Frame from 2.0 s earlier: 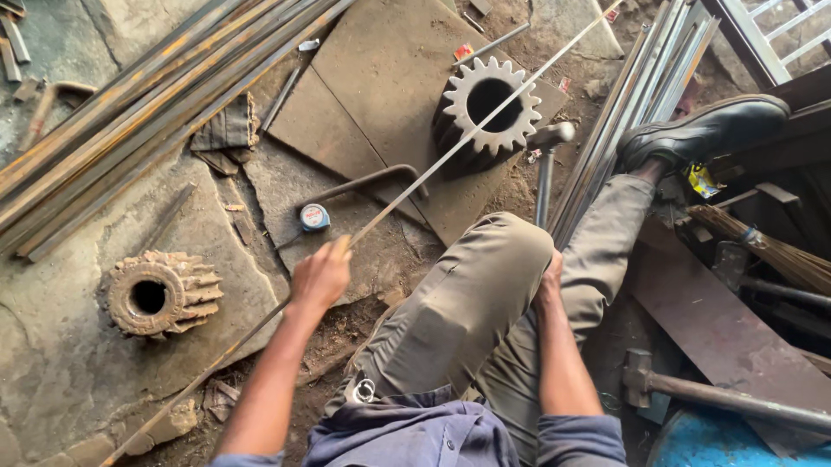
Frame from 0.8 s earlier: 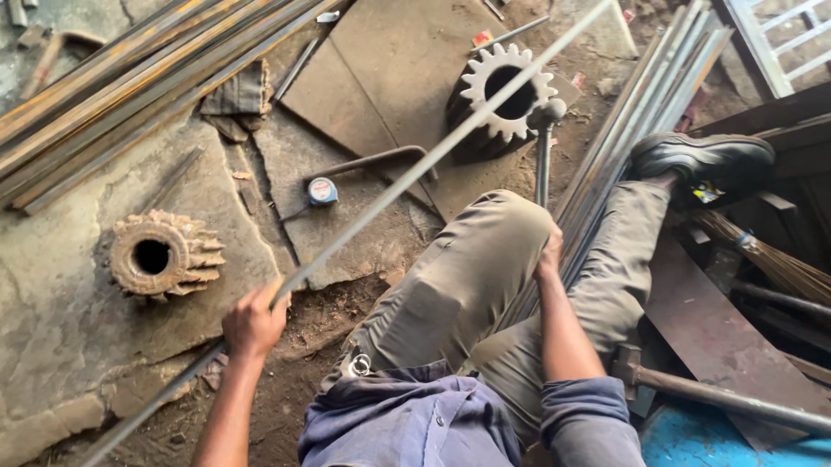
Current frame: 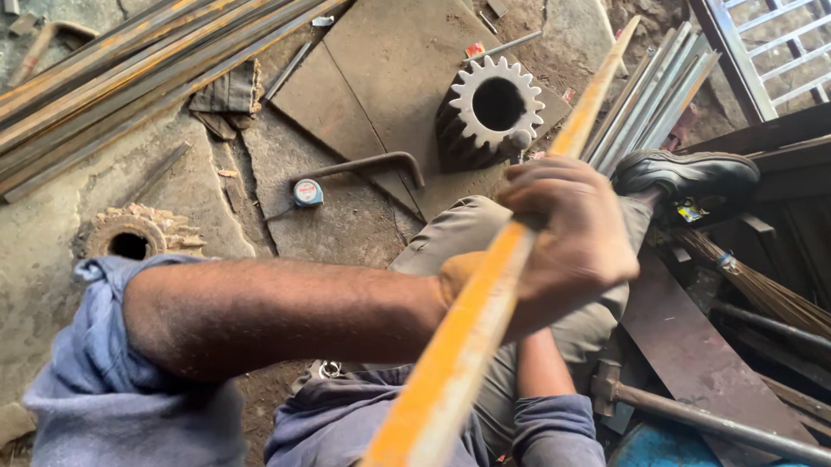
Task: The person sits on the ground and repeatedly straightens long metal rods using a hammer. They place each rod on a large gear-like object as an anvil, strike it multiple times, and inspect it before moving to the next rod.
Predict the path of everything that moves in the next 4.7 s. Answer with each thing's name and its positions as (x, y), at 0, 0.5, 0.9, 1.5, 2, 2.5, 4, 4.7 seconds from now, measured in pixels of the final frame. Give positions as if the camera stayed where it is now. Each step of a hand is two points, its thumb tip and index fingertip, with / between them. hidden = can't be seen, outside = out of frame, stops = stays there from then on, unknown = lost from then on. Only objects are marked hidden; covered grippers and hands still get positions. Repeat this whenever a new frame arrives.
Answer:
long rusty metal rod: (526, 227) (390, 150) (349, 224) (356, 237) (385, 216) (511, 106) outside outside
small hammer with steel handle: (518, 152) (524, 182) (546, 189) (647, 123) (529, 183) (518, 187) (510, 188) (511, 187)
left hand: (544, 162)/(539, 162) (370, 169)/(364, 163) (256, 285)/(265, 273) (181, 367)/(185, 362) (217, 360)/(219, 341) (426, 200)/(423, 185) outside outside
right hand: (522, 239)/(518, 245) (519, 237)/(510, 253) (539, 238)/(526, 259) (585, 204)/(564, 216) (523, 229)/(518, 244) (514, 245)/(515, 245) (521, 251)/(524, 250) (515, 247)/(519, 239)

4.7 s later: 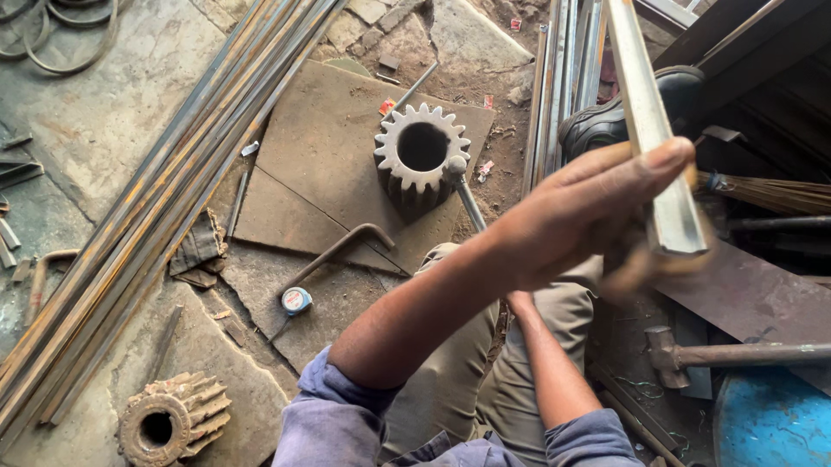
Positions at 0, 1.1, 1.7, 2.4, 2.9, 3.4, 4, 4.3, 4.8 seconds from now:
long rusty metal rod: (647, 117) (628, 92) (400, 194) (410, 177) (423, 154) (423, 153) (413, 204) (414, 188) (427, 152)
small hammer with steel handle: (469, 205) (474, 202) (470, 201) (473, 201) (516, 163) (460, 167) (485, 156) (496, 173) (485, 214)
left hand: (655, 154)/(686, 195) (610, 169)/(672, 173) (352, 366)/(346, 379) (377, 242)/(385, 256) (390, 247)/(381, 252) (385, 257)/(378, 262) (340, 379)/(337, 389) (359, 334)/(353, 335) (407, 226)/(397, 225)
right hand: (498, 258)/(501, 247) (492, 264)/(496, 249) (490, 244)/(492, 252) (487, 255)/(485, 263) (529, 232)/(514, 247) (484, 207)/(482, 223) (493, 196)/(491, 216) (503, 230)/(495, 248) (491, 267)/(486, 273)

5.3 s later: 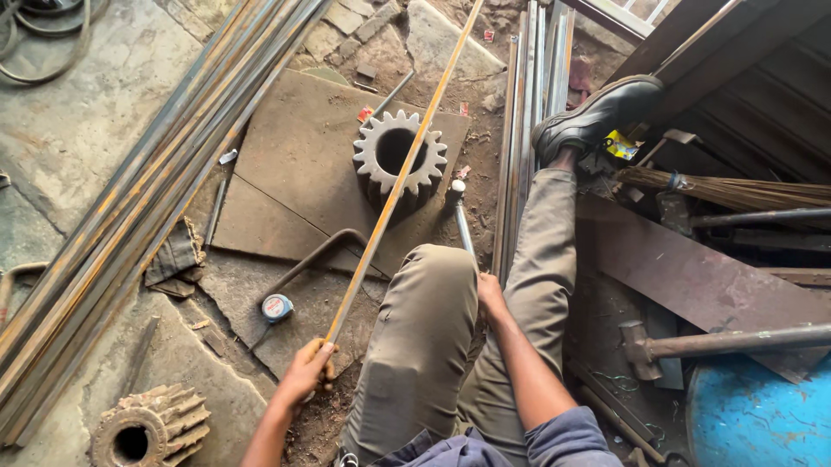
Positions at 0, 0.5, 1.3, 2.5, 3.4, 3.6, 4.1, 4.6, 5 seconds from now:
long rusty metal rod: (400, 182) (432, 179) (664, 151) (415, 135) (395, 164) (392, 166) (426, 185) (596, 159) (636, 144)
small hammer with steel handle: (464, 230) (462, 241) (451, 227) (479, 226) (434, 173) (441, 195) (455, 211) (446, 208) (447, 209)
left hand: (332, 343)/(338, 348) (374, 306)/(392, 319) (663, 223)/(708, 263) (357, 295)/(348, 302) (356, 290)/(347, 297) (353, 289)/(345, 294) (396, 271)/(411, 278) (609, 226)/(635, 259) (640, 198)/(672, 235)
right hand: (468, 269)/(461, 279) (458, 288)/(458, 302) (462, 293)/(466, 304) (484, 274)/(477, 289) (452, 221)/(464, 231) (464, 250)/(472, 257) (469, 266)/(465, 278) (472, 273)/(470, 282) (473, 277)/(472, 283)

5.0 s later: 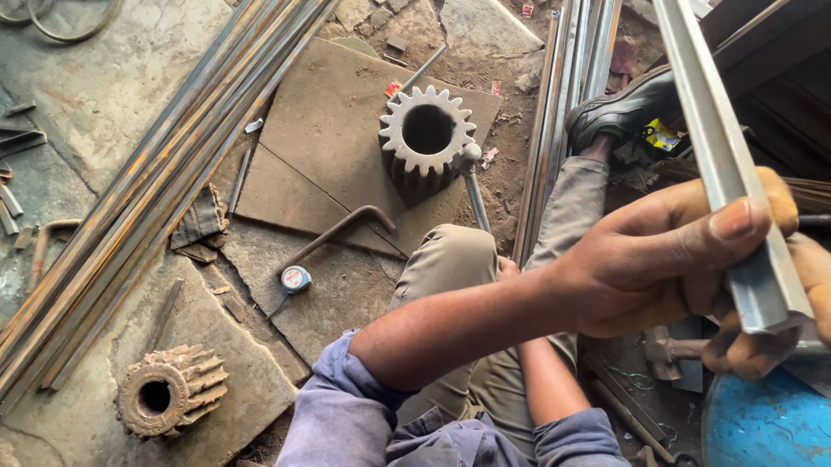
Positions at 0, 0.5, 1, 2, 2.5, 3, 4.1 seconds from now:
long rusty metal rod: (721, 156) (738, 154) (549, 148) (463, 109) (451, 134) (433, 157) (459, 99)
small hammer with steel handle: (476, 198) (477, 198) (483, 185) (523, 196) (513, 145) (497, 144) (484, 213)
left hand: (719, 216)/(750, 259) (739, 213)/(802, 227) (542, 226)/(562, 226) (405, 231)/(398, 240) (404, 235)/(396, 245) (378, 293)/(374, 299) (398, 257)/(393, 262)
right hand: (497, 270)/(495, 275) (497, 268)/(496, 269) (494, 268)/(492, 264) (532, 255)/(522, 278) (515, 213)/(511, 231) (510, 213)/(504, 231) (514, 249)/(510, 264)

